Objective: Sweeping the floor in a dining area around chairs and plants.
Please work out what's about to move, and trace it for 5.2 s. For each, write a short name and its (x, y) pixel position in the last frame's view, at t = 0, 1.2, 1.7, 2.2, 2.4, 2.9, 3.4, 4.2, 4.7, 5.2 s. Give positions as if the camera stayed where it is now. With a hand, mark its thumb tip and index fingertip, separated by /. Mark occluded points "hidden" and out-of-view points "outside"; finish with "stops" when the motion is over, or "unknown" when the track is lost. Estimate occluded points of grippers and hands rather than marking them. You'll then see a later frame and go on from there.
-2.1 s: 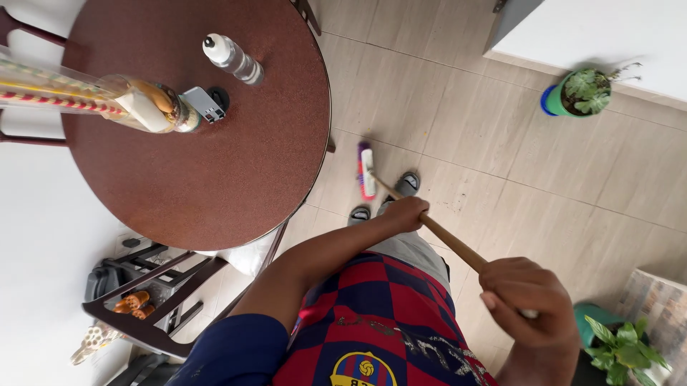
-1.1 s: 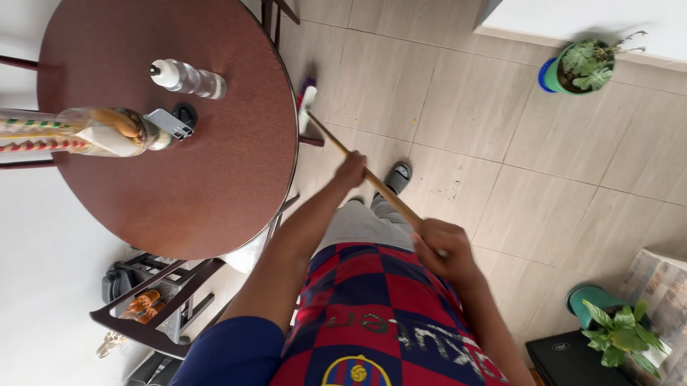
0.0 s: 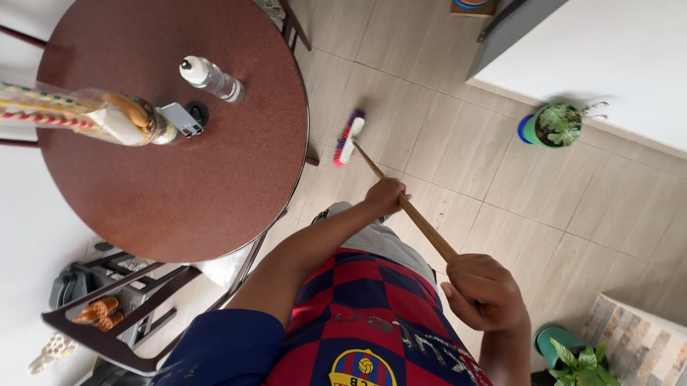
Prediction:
broom with wooden handle and pink-purple bristles: (377, 172) (341, 293) (367, 365) (373, 379) outside outside outside outside outside outside
left hand: (406, 200)/(400, 198) (327, 347)/(322, 326) (340, 353)/(337, 338) (357, 368)/(350, 355) outside outside outside outside outside outside
right hand: (443, 280)/(478, 299) outside outside outside outside outside outside outside outside outside

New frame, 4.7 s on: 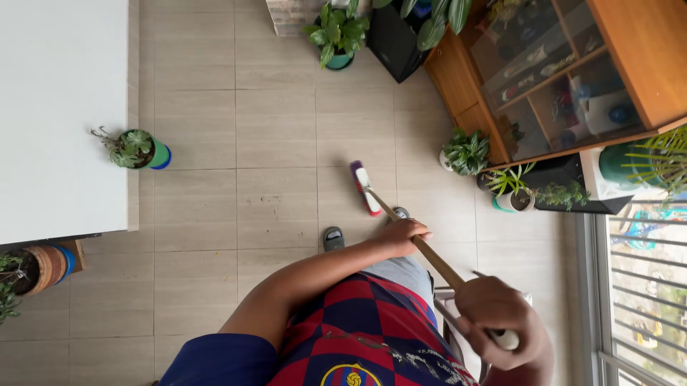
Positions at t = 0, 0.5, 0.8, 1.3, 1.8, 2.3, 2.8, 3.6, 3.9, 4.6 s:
broom with wooden handle and pink-purple bristles: (390, 212) (424, 166) (414, 152) (445, 140) (385, 155) (327, 170) (326, 155) (301, 117) (328, 92) (301, 38)
left hand: (429, 234)/(416, 240) (445, 193)/(431, 198) (432, 176)/(424, 184) (477, 156)/(468, 164) (432, 165)/(429, 170) (384, 167)/(381, 176) (383, 167)/(377, 174) (360, 132)/(354, 142) (354, 114)/(344, 122) (358, 66)/(351, 74)
right hand: (464, 319)/(477, 329) (492, 241)/(518, 238) (530, 186)/(552, 187) (592, 168)/(606, 165) (479, 185)/(489, 178) (432, 178)/(452, 176) (354, 209)/(375, 188) (351, 130)/(376, 114) (331, 78)/(352, 46) outside

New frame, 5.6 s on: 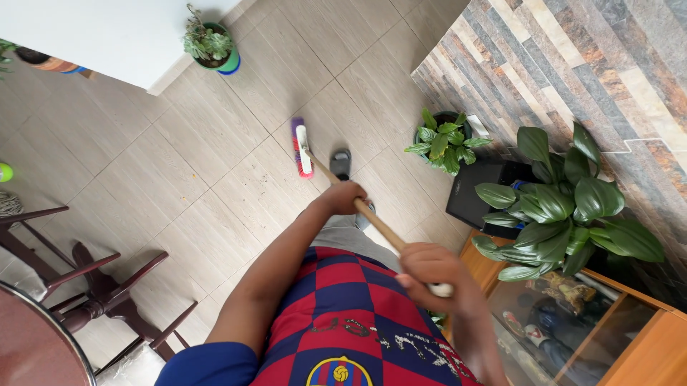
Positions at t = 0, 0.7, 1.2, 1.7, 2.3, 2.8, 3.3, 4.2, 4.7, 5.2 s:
broom with wooden handle and pink-purple bristles: (332, 178) (371, 95) (322, 102) (363, 93) (276, 101) (326, 50) (307, 27) outside outside outside
left hand: (371, 202)/(358, 205) (408, 142)/(404, 143) (373, 147)/(374, 144) (414, 135)/(407, 139) (345, 128)/(340, 132) (376, 85)/(366, 96) (360, 66)/(361, 64) outside (347, 0)/(343, 3) outside
right hand: (400, 280)/(421, 285) (356, 189)/(391, 185) (397, 153)/(398, 148) (362, 166)/(382, 158) (344, 120)/(368, 120) (351, 105)/(382, 92) outside outside outside outside

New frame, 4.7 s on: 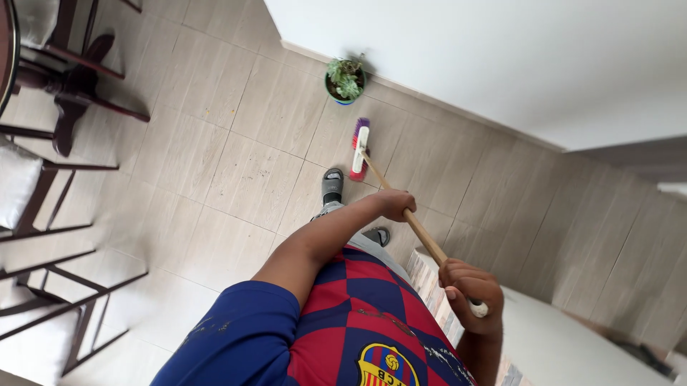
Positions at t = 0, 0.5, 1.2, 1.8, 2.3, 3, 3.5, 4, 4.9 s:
broom with wooden handle and pink-purple bristles: (384, 184) (370, 171) (297, 113) (307, 83) (308, 49) (281, 78) (230, 198) (214, 140) (221, 177)
left hand: (407, 218)/(403, 216) (417, 211)/(410, 210) (353, 149)/(349, 149) (379, 114)/(367, 122) (361, 65)/(357, 84) (356, 35)/(348, 58) (277, 162)/(275, 169) (270, 110)/(264, 111) (275, 162)/(265, 158)
right hand: (446, 288)/(461, 300) (462, 247)/(474, 275) (357, 132)/(376, 155) (340, 18)/(363, 35) outside outside (207, 81)/(222, 74) (208, 43)/(212, 27) (179, 75)/(184, 60)

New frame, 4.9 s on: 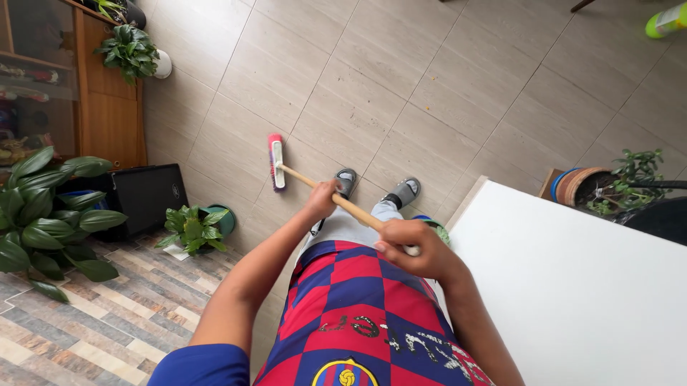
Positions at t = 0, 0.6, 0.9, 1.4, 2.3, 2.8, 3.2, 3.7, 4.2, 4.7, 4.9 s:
broom with wooden handle and pink-purple bristles: (309, 181) (437, 167) (382, 183) (439, 179) (445, 187) (469, 175) (369, 162) (295, 142) (334, 113) (219, 131) (215, 134)
left hand: (336, 196)/(341, 188) (453, 191)/(458, 185) (403, 196)/(402, 191) (452, 196)/(458, 190) (458, 200)/(461, 196) (484, 197)/(486, 192) (420, 185)/(409, 179) (341, 159)/(345, 153) (390, 143)/(390, 137) (297, 151)/(297, 143) (281, 151)/(285, 144)
right hand: (381, 247)/(396, 251) (605, 291)/(631, 299) (536, 247)/(553, 251) (593, 269)/(622, 273) (603, 286)/(628, 292) (595, 313)/(638, 322) (553, 284)/(578, 280) (367, 196)/(382, 199) (354, 198)/(374, 201) (254, 194)/(289, 174) (247, 172)/(274, 163)

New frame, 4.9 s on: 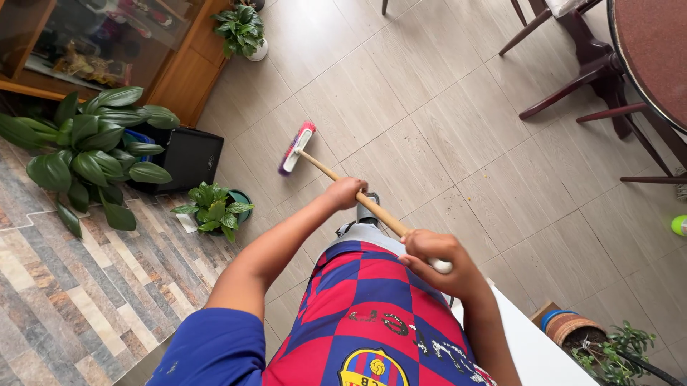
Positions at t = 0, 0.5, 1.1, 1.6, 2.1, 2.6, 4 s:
broom with wooden handle and pink-purple bristles: (333, 176) (415, 189) (388, 159) (475, 175) (492, 152) (495, 161) (462, 87)
left hand: (358, 199)/(365, 195) (434, 227)/(438, 226) (394, 193)/(398, 188) (475, 213)/(480, 212) (476, 192)/(478, 187) (472, 205)/(477, 202) (447, 156)/(452, 157)
right hand: (401, 265)/(427, 268) (475, 313)/(502, 325) (480, 261)/(516, 263) (599, 284)/(627, 298) (662, 272)/outside (637, 276)/(658, 287) (526, 155)/(527, 167)

